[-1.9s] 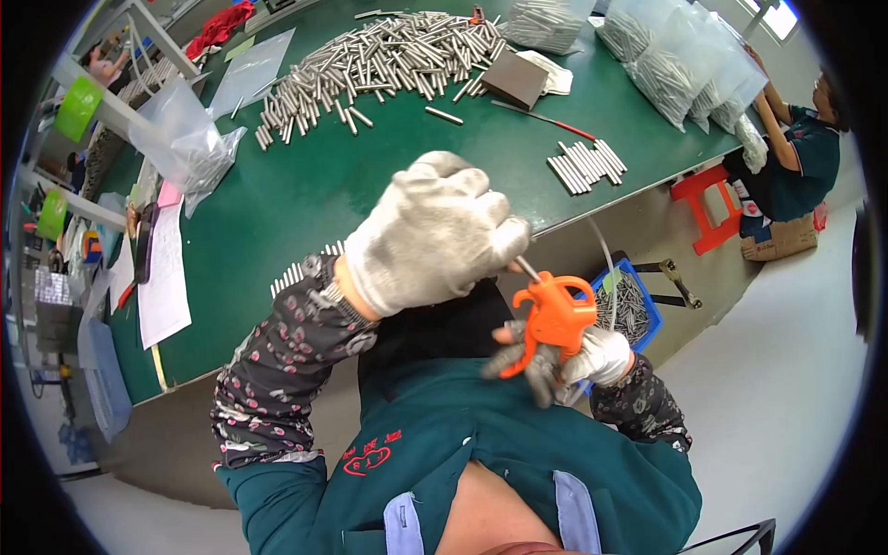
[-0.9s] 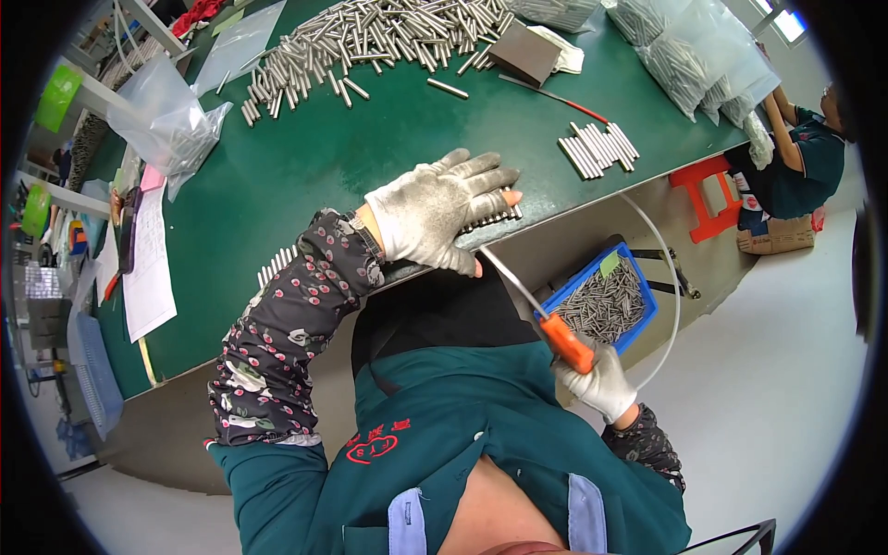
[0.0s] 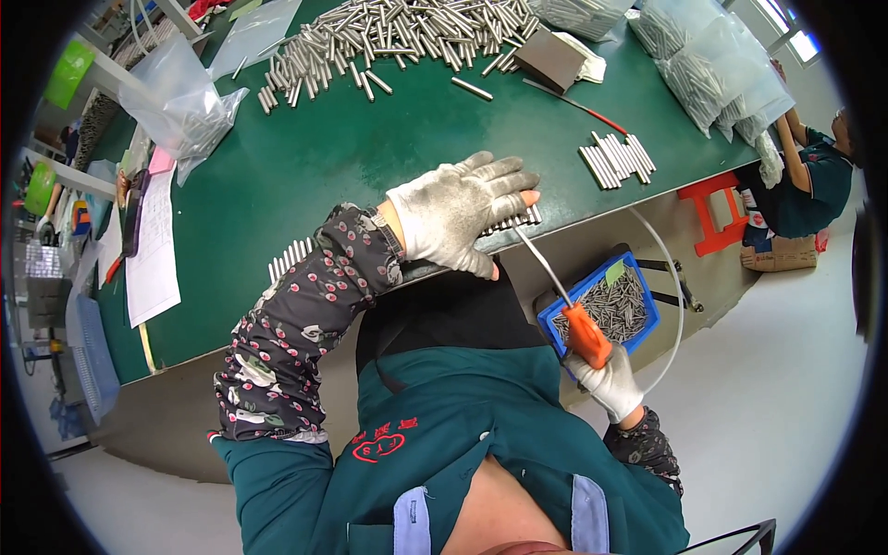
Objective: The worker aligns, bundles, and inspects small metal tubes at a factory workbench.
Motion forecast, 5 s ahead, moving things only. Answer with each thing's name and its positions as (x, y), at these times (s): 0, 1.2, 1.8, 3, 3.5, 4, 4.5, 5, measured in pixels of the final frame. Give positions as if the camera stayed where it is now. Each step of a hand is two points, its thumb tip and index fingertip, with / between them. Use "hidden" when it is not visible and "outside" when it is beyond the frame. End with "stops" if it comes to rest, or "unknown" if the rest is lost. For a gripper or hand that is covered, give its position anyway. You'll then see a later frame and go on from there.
orange air blow gun: (584, 333) (525, 348) (497, 340) (497, 336) (471, 346) (623, 180) (654, 90) (626, 89)
bunch of small metal tubes: (430, 233) (436, 224) (400, 235) (398, 235) (390, 239) (405, 240) (417, 241) (415, 240)
left hand: (495, 280)/(534, 191) (403, 304)/(434, 213) (347, 325)/(353, 222) (362, 310)/(371, 205) (338, 320)/(328, 230) (333, 323)/(325, 234) (331, 322)/(329, 230) (345, 336)/(348, 248)
right hand: (567, 362)/(568, 347) (527, 376)/(525, 361) (506, 369)/(497, 345) (507, 364)/(497, 339) (491, 372)/(482, 347) (618, 236)/(613, 222) (667, 109)/(665, 95) (666, 106)/(673, 91)

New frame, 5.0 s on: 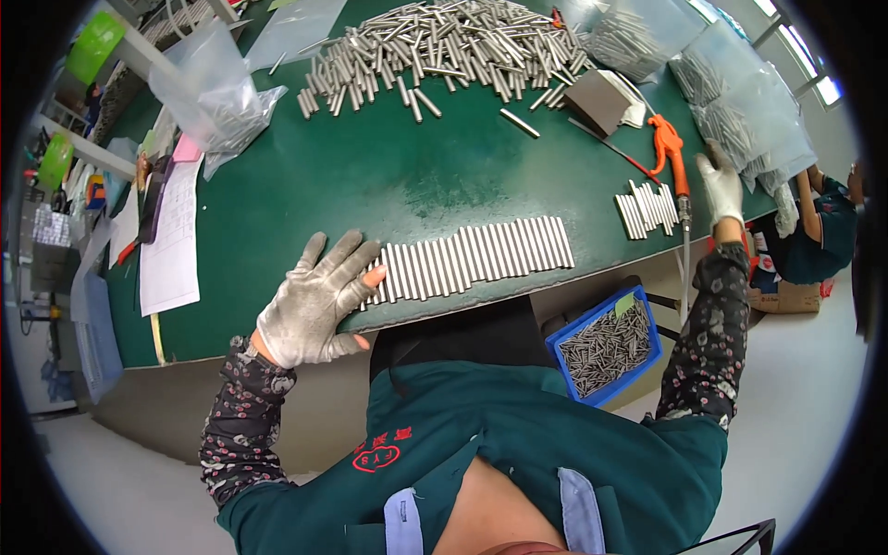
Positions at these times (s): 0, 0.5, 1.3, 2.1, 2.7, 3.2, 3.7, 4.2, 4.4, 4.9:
bunch of small metal tubes: (451, 264) (429, 266) (410, 266) (424, 269) (459, 261) (476, 255) (445, 263) (418, 264) (426, 259) (429, 267)
left hand: (377, 353)/(387, 267) (349, 349)/(352, 268) (311, 327)/(283, 249) (347, 342)/(325, 262) (424, 349)/(414, 263) (469, 342)/(456, 251) (333, 306)/(290, 278) (411, 307)/(365, 263) (453, 293)/(418, 247) (415, 296)/(407, 264)
right hand: (699, 156)/(707, 141) (491, 311)/(488, 230) (400, 370)/(369, 302) (516, 306)/(526, 236) (527, 317)/(534, 251) (559, 306)/(571, 241) (548, 233)/(550, 187) (468, 258)/(453, 220) (434, 263)/(417, 224) (423, 281)/(406, 232)

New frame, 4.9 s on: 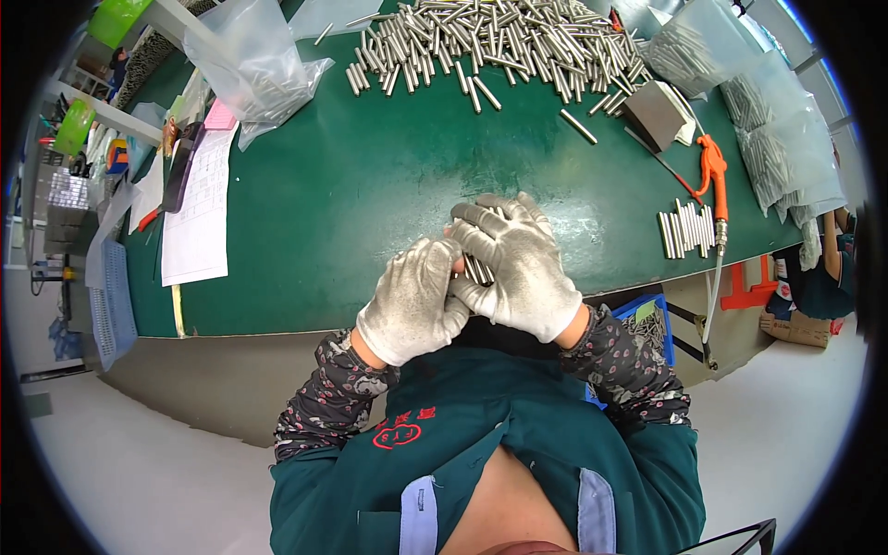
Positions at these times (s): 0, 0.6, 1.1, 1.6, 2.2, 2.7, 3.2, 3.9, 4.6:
bunch of small metal tubes: (476, 266) (477, 283) (481, 327) (477, 349) (458, 173) (469, 177) (472, 185) (480, 201) (484, 196)
left hand: (457, 294)/(453, 261) (462, 365)/(487, 340) (479, 321)/(519, 296) (504, 335)/(506, 295) (496, 211)/(481, 164) (499, 213)/(472, 150) (505, 217)/(475, 153) (518, 247)/(461, 118) (514, 236)/(471, 119)
right hand: (469, 280)/(456, 228) (478, 302)/(460, 272) (472, 357)/(462, 311) (479, 346)/(445, 275) (494, 170)/(485, 124) (496, 194)/(477, 139) (498, 209)/(505, 141) (532, 262)/(554, 138) (575, 210)/(557, 136)

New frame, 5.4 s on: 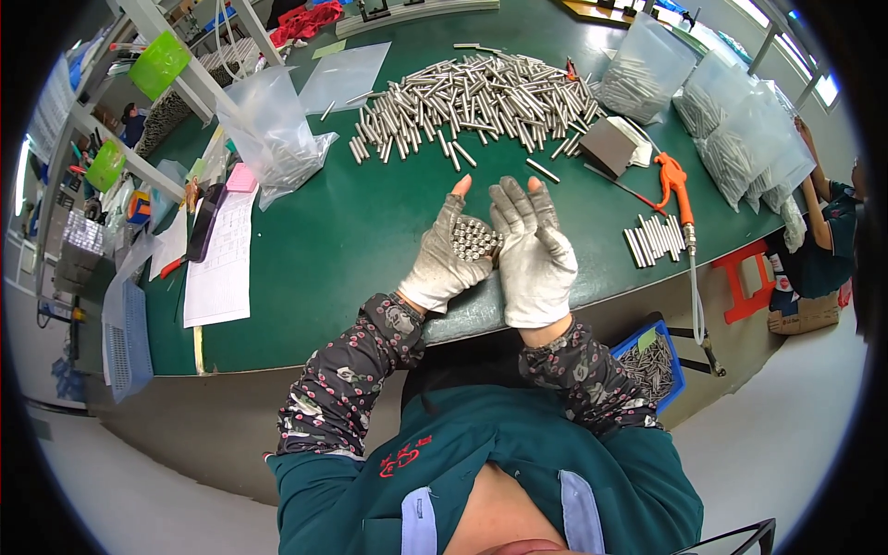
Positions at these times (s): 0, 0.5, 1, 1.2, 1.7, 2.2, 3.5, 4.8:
left hand: (502, 262)/(466, 179) (494, 265)/(471, 183) (489, 264)/(468, 182) (488, 263)/(467, 183) (492, 259)/(469, 183) (489, 263)/(468, 185) (485, 270)/(468, 192) (487, 270)/(473, 199)
right hand: (546, 228)/(529, 182) (505, 247)/(490, 210) (522, 283)/(533, 256) (529, 270)/(527, 246) (494, 234)/(501, 228) (512, 230)/(505, 216) (480, 269)/(496, 247) (514, 244)/(527, 225)

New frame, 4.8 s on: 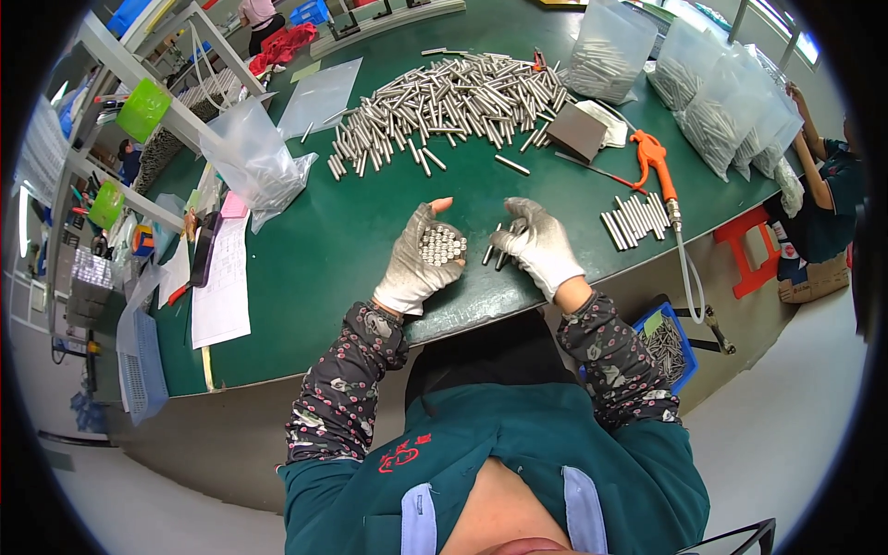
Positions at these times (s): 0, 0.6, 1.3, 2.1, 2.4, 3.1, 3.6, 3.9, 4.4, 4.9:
bunch of small metal tubes: (441, 246) (442, 247) (442, 244) (441, 244) (441, 243) (444, 243) (444, 243) (442, 243) (438, 244) (392, 271)
right hand: (492, 241)/(504, 221) (466, 259)/(468, 236) (474, 255)/(474, 234) (465, 257)/(474, 227) (464, 258)/(470, 230) (471, 254)/(476, 240) (467, 254)/(472, 240) (471, 250)/(476, 240) (481, 259)/(486, 247) (422, 273)/(422, 258)

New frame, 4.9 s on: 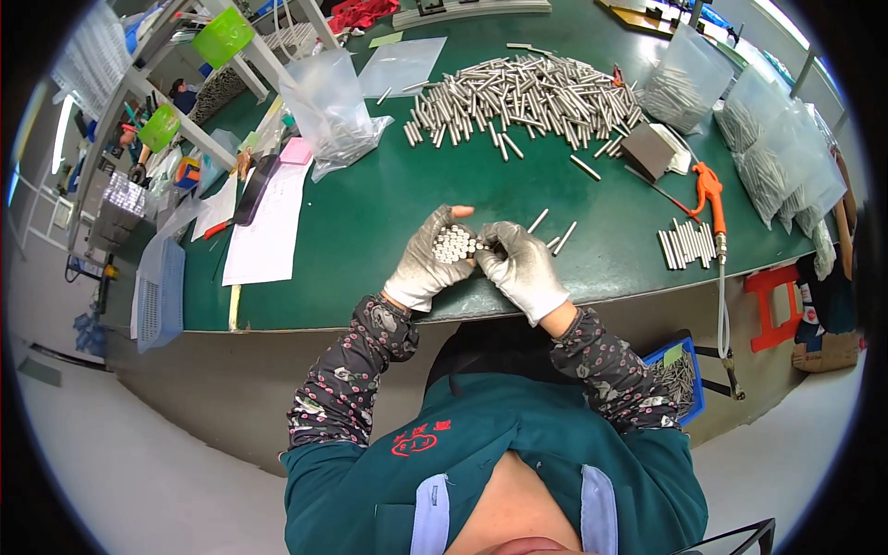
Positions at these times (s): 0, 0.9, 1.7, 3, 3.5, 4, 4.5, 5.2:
left hand: (479, 266)/(470, 212) (474, 262)/(463, 216) (476, 258)/(464, 209) (468, 259)/(459, 210) (468, 258)/(457, 208) (468, 251)/(455, 210) (463, 245)/(450, 212) (461, 242)/(448, 212)
right hand: (483, 252)/(486, 238) (479, 252)/(481, 233) (492, 242)/(493, 233) (499, 233)/(496, 234) (516, 230)/(511, 231) (490, 231)/(487, 228) (481, 230)/(477, 227) (493, 230)/(482, 226)

